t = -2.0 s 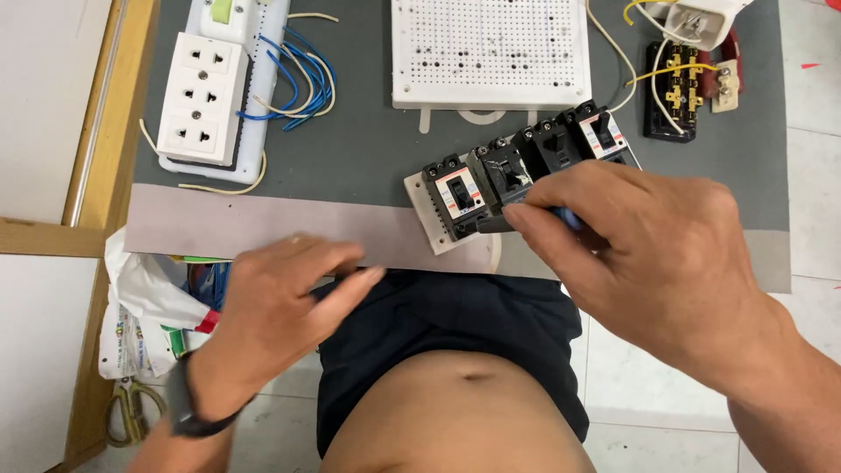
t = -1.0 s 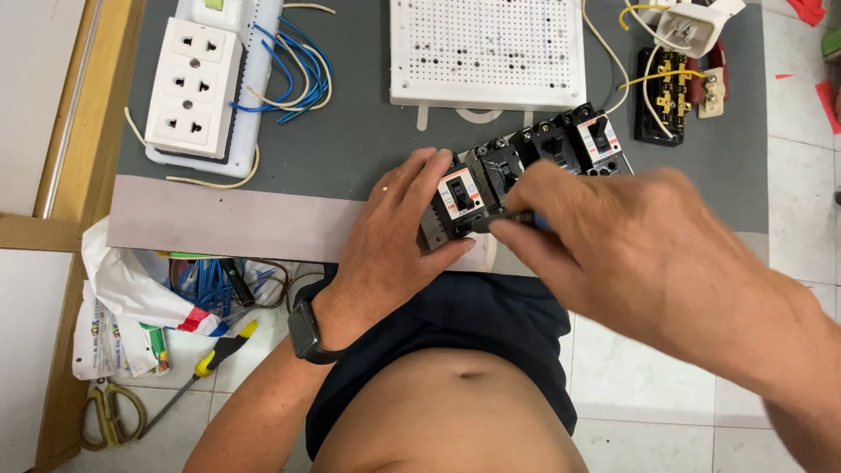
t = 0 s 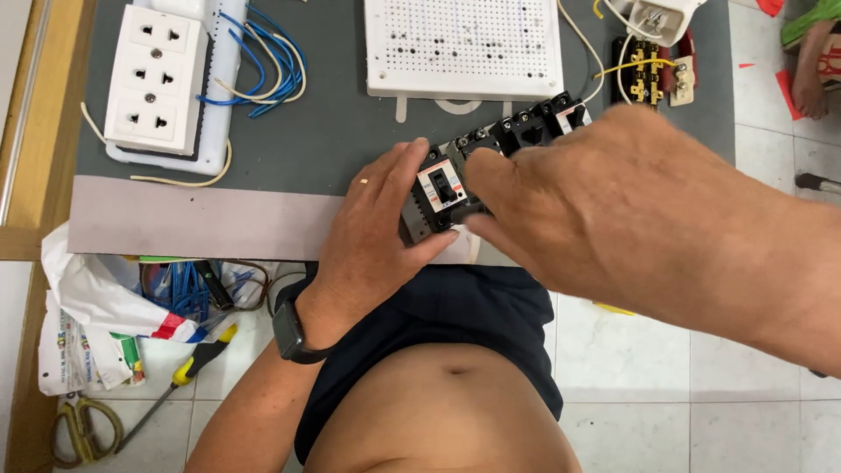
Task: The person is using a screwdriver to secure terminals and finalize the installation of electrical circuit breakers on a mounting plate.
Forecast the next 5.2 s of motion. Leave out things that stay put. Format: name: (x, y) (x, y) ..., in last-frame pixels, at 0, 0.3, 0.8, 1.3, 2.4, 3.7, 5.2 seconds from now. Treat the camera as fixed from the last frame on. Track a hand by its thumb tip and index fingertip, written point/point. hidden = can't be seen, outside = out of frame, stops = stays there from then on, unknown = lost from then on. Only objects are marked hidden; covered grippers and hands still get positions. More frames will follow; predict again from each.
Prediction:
mounting plate with four circuit breakers: (497, 171) (496, 170) (489, 158) (484, 154) (494, 157) (544, 84) (552, 179)
slim black screwdriver with blue cap: (470, 212) (467, 217) hidden hidden (459, 220) (631, 182) (710, 195)
left hand: (451, 238)/(421, 146) (452, 237)/(421, 146) (454, 237)/(423, 145) (447, 233)/(424, 143) (451, 238)/(423, 143) (499, 185)/(457, 137) (471, 225)/(460, 151)
right hand: (471, 233)/(541, 199) (477, 241)/(532, 209) (500, 187)/(514, 217) (457, 216)/(407, 183) (456, 244)/(459, 200) (636, 207)/(646, 197) (737, 178)/(771, 160)

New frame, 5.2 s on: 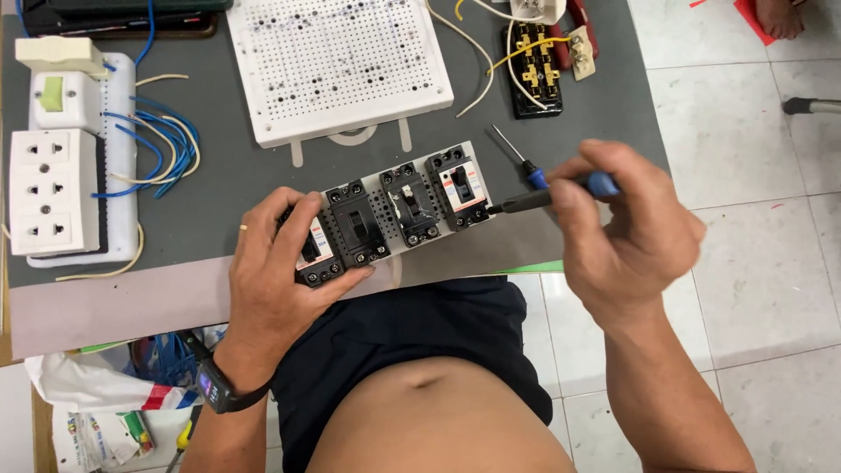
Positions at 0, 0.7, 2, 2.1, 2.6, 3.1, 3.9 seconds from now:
slim black screwdriver with blue cap: (545, 197) (499, 208) (472, 216) (469, 216) hidden hidden hidden
left hand: (367, 263)/(317, 201) (368, 261)/(317, 201) (366, 269)/(307, 207) (365, 265)/(301, 209) (365, 263)/(303, 203) stops
right hand: (565, 175)/(590, 151) (503, 185)/(495, 184) (495, 203)/(453, 189) (477, 178)/(486, 200) (498, 206)/(437, 193) (475, 161)/(492, 191) (484, 175)/(442, 167)

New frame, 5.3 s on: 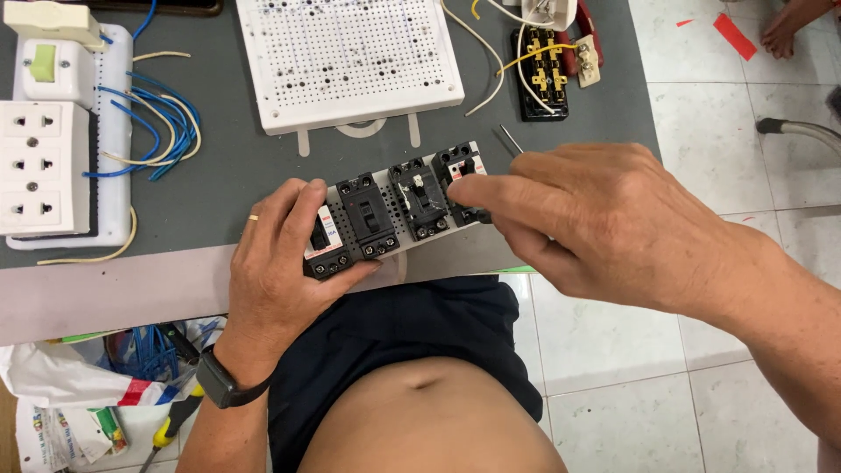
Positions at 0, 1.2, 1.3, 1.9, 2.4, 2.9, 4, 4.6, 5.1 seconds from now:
slim black screwdriver with blue cap: (489, 215) hidden hidden hidden hidden hidden (474, 214) (479, 211) (497, 198)
right hand: (513, 191)/(464, 191) (504, 187)/(453, 170) (477, 169)/(488, 189) (461, 193)/(448, 168) (479, 198)/(463, 179) (488, 193)/(450, 177) (491, 212)/(432, 189) (498, 205)/(438, 183) (499, 195)/(432, 156)

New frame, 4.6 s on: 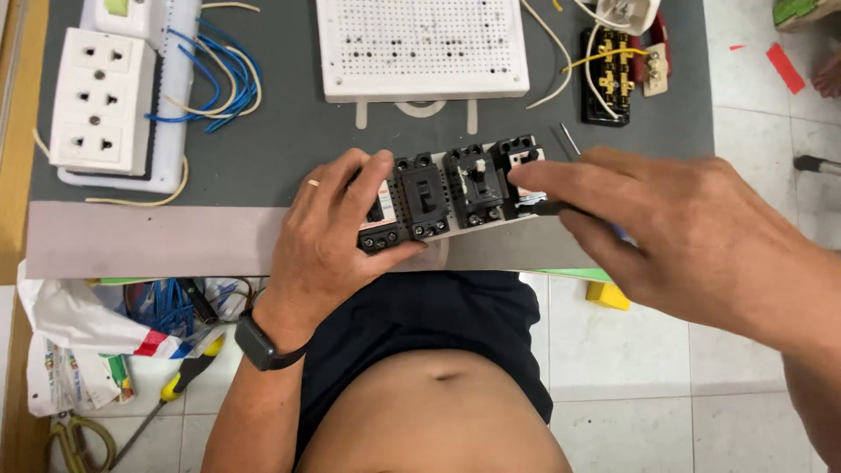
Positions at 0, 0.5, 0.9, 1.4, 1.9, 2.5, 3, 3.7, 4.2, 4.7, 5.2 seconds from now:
slim black screwdriver with blue cap: (557, 208) (581, 197) (605, 202) (638, 209) (644, 208) (606, 205) (602, 211) (590, 209) (589, 215) (576, 222) hidden
left hand: (420, 244)/(386, 162) (419, 247)/(383, 154) (412, 251)/(384, 148) (412, 250)/(386, 154) (418, 252)/(392, 169) (418, 253)/(395, 175) (422, 252)/(400, 174) (416, 253)/(396, 178) (417, 253)/(393, 171) stops
right hand: (577, 204)/(520, 174) (580, 195)/(523, 145) (573, 188)/(541, 168) (628, 160)/(612, 167) (623, 176)/(617, 159) (613, 195)/(582, 155) (616, 206)/(587, 170) (602, 189)/(596, 174) (630, 173)/(608, 199) (574, 193)/(557, 182) (551, 197)/(512, 187)

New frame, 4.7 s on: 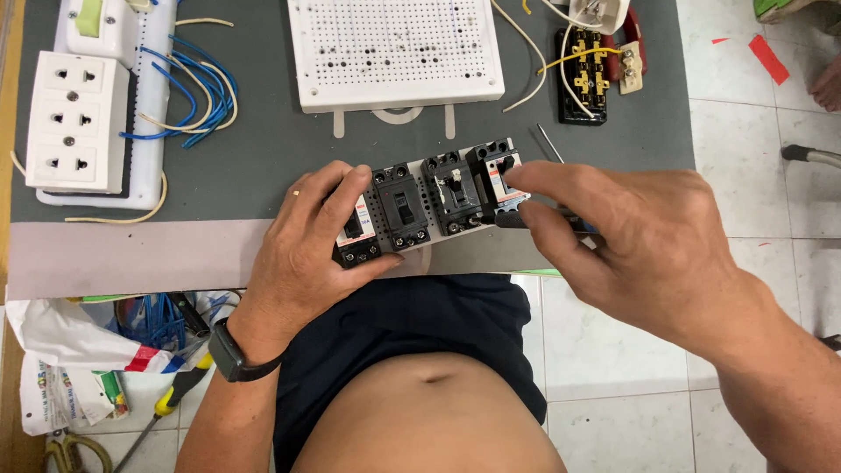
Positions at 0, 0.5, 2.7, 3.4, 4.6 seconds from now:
mounting plate with four circuit breakers: (427, 202) (424, 202) (438, 192) (438, 192) (419, 178)
slim black screwdriver with blue cap: (545, 219) hidden (487, 192) (611, 191) (595, 288)
large yellow and black screwdriver: (167, 402) (167, 402) (162, 417) (130, 450) (538, 140)
left hand: (399, 255)/(364, 173) (395, 252)/(364, 170) (203, 386)/(208, 393) (161, 445)/(162, 429) (478, 199)/(418, 209)
right hand: (542, 191)/(524, 180) (517, 196)/(477, 187) (492, 179)/(526, 222) (620, 203)/(623, 199) outside/(611, 57)

